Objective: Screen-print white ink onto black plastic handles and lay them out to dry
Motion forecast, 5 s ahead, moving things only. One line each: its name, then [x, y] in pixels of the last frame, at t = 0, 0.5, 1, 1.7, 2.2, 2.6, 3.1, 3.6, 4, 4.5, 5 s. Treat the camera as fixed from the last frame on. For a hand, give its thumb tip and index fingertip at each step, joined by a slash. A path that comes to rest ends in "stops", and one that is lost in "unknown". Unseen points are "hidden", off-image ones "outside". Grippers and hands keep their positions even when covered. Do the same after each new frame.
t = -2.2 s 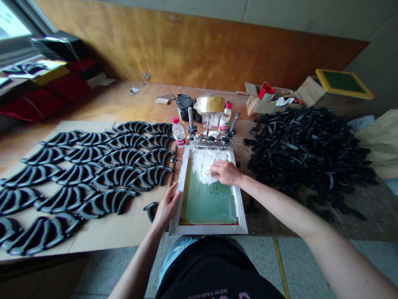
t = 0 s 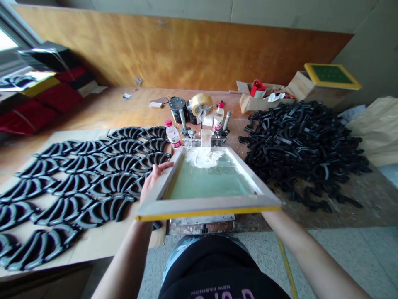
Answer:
hinged screen-printing frame with yellow edge: [207, 180] [206, 189] [205, 189] [211, 145] [194, 151] [194, 151] [194, 151] [207, 165] [206, 188] stops
small wooden squeegee: [206, 139] [206, 159] [207, 177] [206, 133] [206, 133] [206, 133] [206, 133] [206, 133] [206, 148] [207, 170] [205, 144]
curved black plastic handle: hidden hidden hidden [209, 173] [182, 201] [134, 228] [136, 224] stops
left hand: [158, 167]/[172, 166] [179, 190]/[176, 184] [179, 190]/[176, 184] [152, 148]/[167, 145] [181, 200]/[186, 204] [144, 228]/[144, 240] [150, 178]/[153, 182] [158, 161]/[167, 158] [179, 191]/[174, 184] [178, 192]/[175, 185] [172, 186]/[172, 181]
right hand: [228, 166]/[225, 164] [207, 161]/[206, 160] [209, 176]/[205, 177] [224, 161]/[225, 158] [203, 201]/[199, 203] [250, 184]/[251, 181] [229, 173]/[223, 168] unknown

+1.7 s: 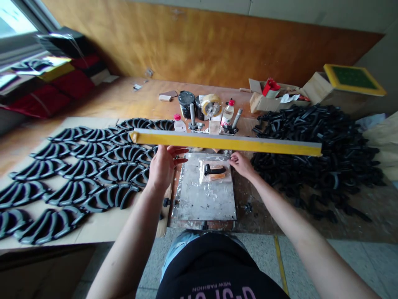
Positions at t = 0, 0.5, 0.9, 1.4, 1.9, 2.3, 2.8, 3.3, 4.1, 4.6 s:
hinged screen-printing frame with yellow edge: [224, 143] [205, 147] [205, 147] [205, 147] [215, 163] [211, 186] [210, 185] [211, 186] [218, 145] [218, 145]
small wooden squeegee: [215, 127] [215, 127] [215, 127] [215, 127] [215, 127] [214, 145] [214, 167] [213, 141] [215, 128] [215, 128]
curved black plastic handle: [214, 170] [186, 195] [138, 217] [143, 214] stops
curved black plastic handle: hidden hidden hidden [227, 168] hidden hidden hidden hidden [190, 195] [130, 218]
left hand: [163, 140]/[177, 139] [185, 194]/[189, 199] [147, 217]/[146, 229] [157, 170]/[159, 174] [167, 154]/[175, 152] [184, 186]/[179, 178] [183, 186]/[179, 179] [178, 180]/[178, 175] [187, 191]/[194, 196] [138, 215]/[141, 225]
right hand: [231, 160]/[232, 157] [207, 198]/[202, 199] [255, 186]/[256, 183] [234, 173]/[229, 167] unknown

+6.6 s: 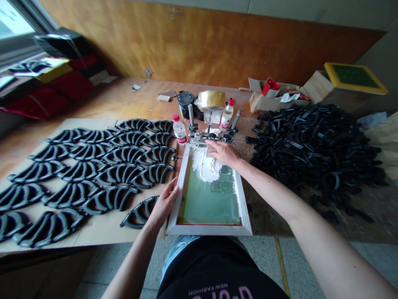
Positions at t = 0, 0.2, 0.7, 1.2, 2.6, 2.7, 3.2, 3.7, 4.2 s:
hinged screen-printing frame with yellow edge: [209, 188] [212, 188] [234, 140] stops
small wooden squeegee: [211, 150] [213, 130] stops
curved black plastic handle: hidden hidden [210, 172] [115, 239] [104, 230] [104, 231] [103, 234] hidden hidden
left hand: [179, 185]/[178, 179] [165, 172]/[176, 170] [186, 168]/[191, 167] [121, 233]/[142, 235] [112, 229]/[122, 238] [113, 229]/[123, 238] [96, 239]/[103, 243] [122, 199]/[121, 199] [120, 202]/[119, 204]
right hand: [210, 154]/[207, 144] [229, 136]/[228, 126] [216, 175]/[215, 173] [152, 223]/[154, 213] unknown

